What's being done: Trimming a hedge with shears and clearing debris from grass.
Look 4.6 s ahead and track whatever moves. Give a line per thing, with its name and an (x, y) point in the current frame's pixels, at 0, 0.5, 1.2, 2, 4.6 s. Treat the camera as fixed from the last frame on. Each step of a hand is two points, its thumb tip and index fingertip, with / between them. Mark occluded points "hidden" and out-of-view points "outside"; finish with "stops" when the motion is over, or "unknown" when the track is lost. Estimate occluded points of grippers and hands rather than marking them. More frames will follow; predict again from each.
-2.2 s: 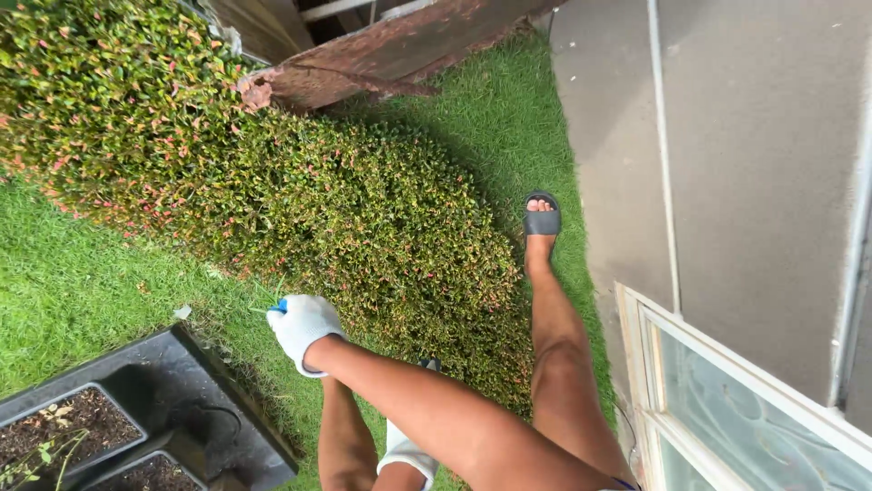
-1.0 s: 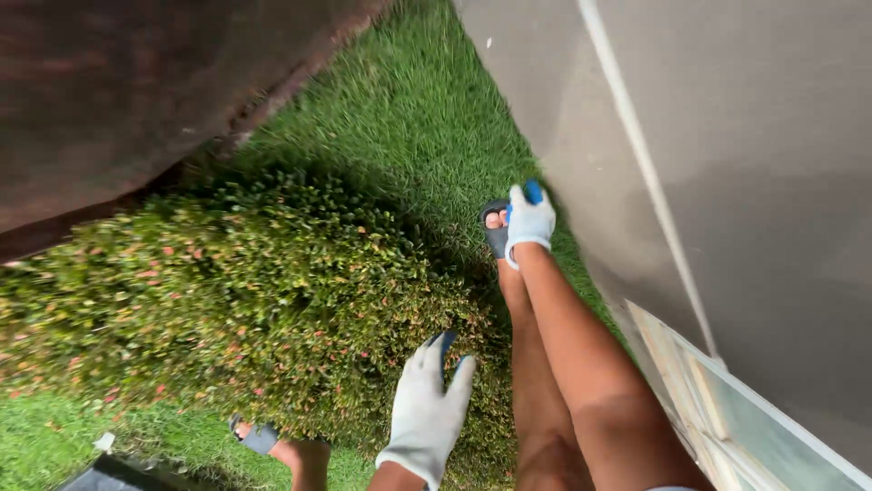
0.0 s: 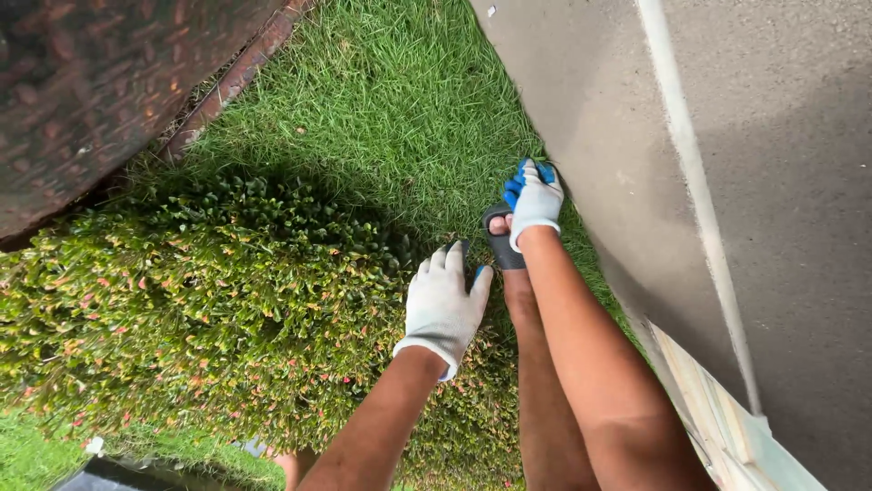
small green weed sprig: (525, 160) (495, 192) hidden hidden hidden
left hand: (488, 270)/(453, 240) (491, 275)/(458, 247) (465, 330)/(434, 301) outside outside
right hand: (529, 161)/(527, 165) (500, 196)/(495, 196) (506, 171)/(501, 174) outside unknown

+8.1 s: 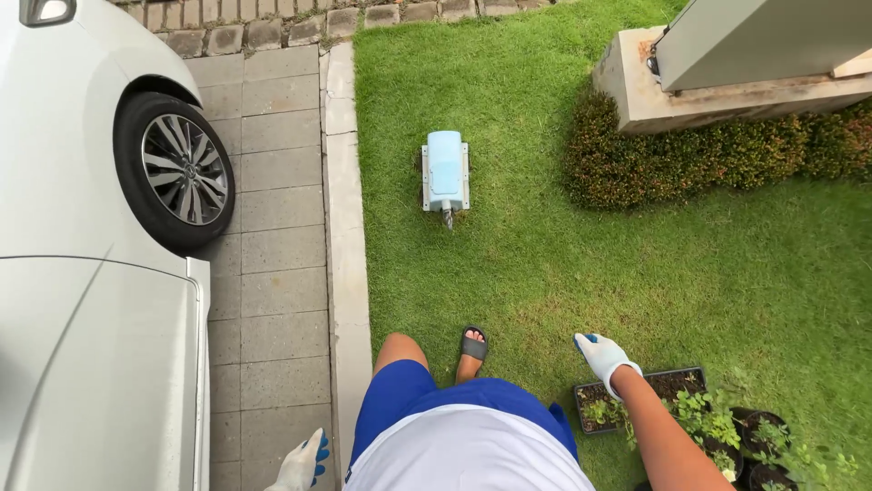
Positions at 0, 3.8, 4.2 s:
right hand: (574, 335)/(578, 342) outside outside

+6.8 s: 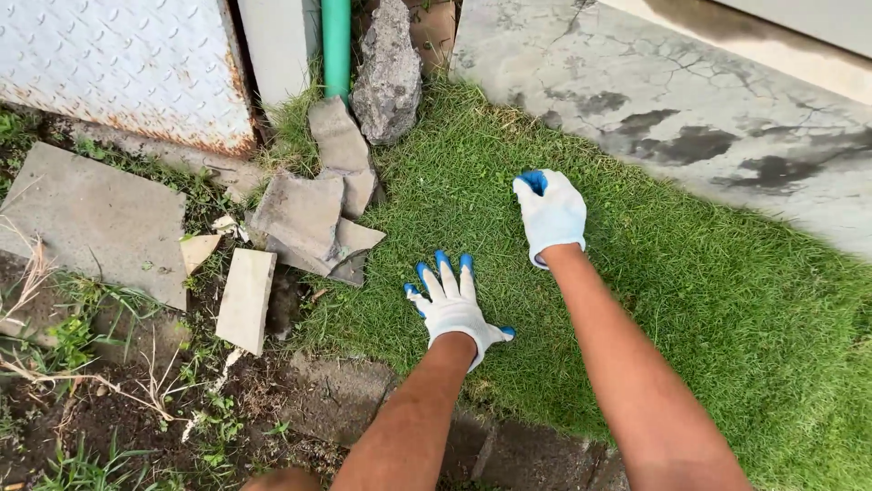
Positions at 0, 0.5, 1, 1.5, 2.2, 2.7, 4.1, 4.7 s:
right hand: (519, 184)/(528, 183) (500, 178)/(512, 177) (514, 197)/(525, 197) (540, 191)/(546, 197) (515, 189)/(520, 194) (500, 178)/(505, 183) (460, 155)/(472, 159) (453, 139)/(465, 147)

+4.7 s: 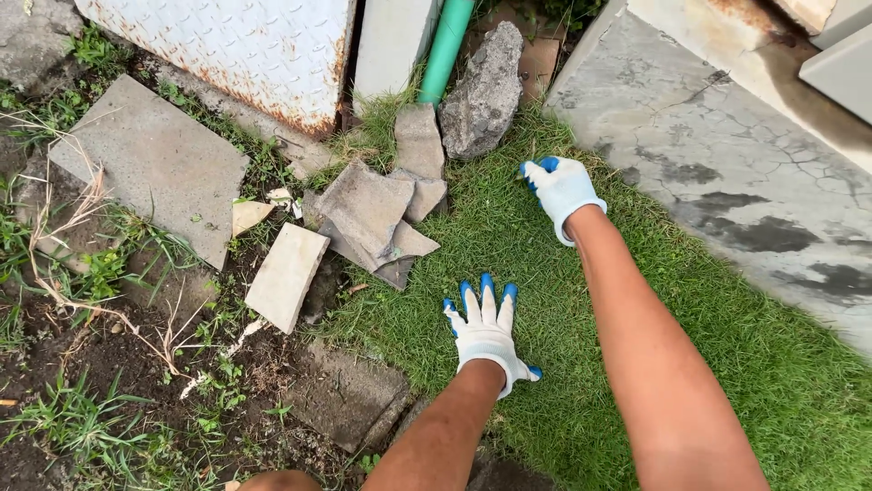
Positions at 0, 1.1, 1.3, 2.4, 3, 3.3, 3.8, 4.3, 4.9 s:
right hand: (523, 172)/(533, 182) (492, 186)/(494, 187) (517, 172)/(515, 177) (556, 173)/(557, 167) (573, 291)/(603, 271) (579, 312)/(590, 300) (630, 266)/(630, 265) (628, 241)/(628, 240) (666, 249)/(660, 251)

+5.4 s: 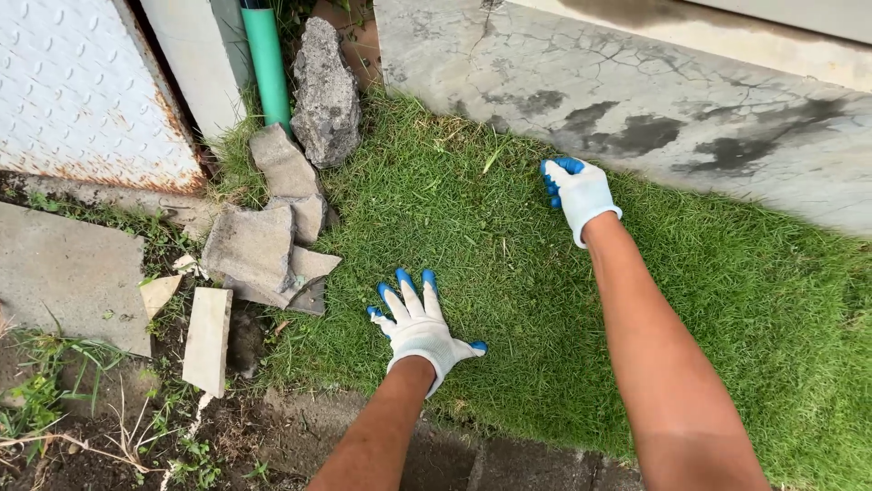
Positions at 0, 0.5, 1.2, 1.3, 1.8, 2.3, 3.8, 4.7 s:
right hand: (545, 166)/(546, 171) (562, 160)/(562, 166) (526, 179)/(535, 179) (527, 181)/(530, 189) (540, 142)/(543, 151) (548, 153)/(549, 155) (532, 162)/(534, 163) (536, 174)/(546, 175)

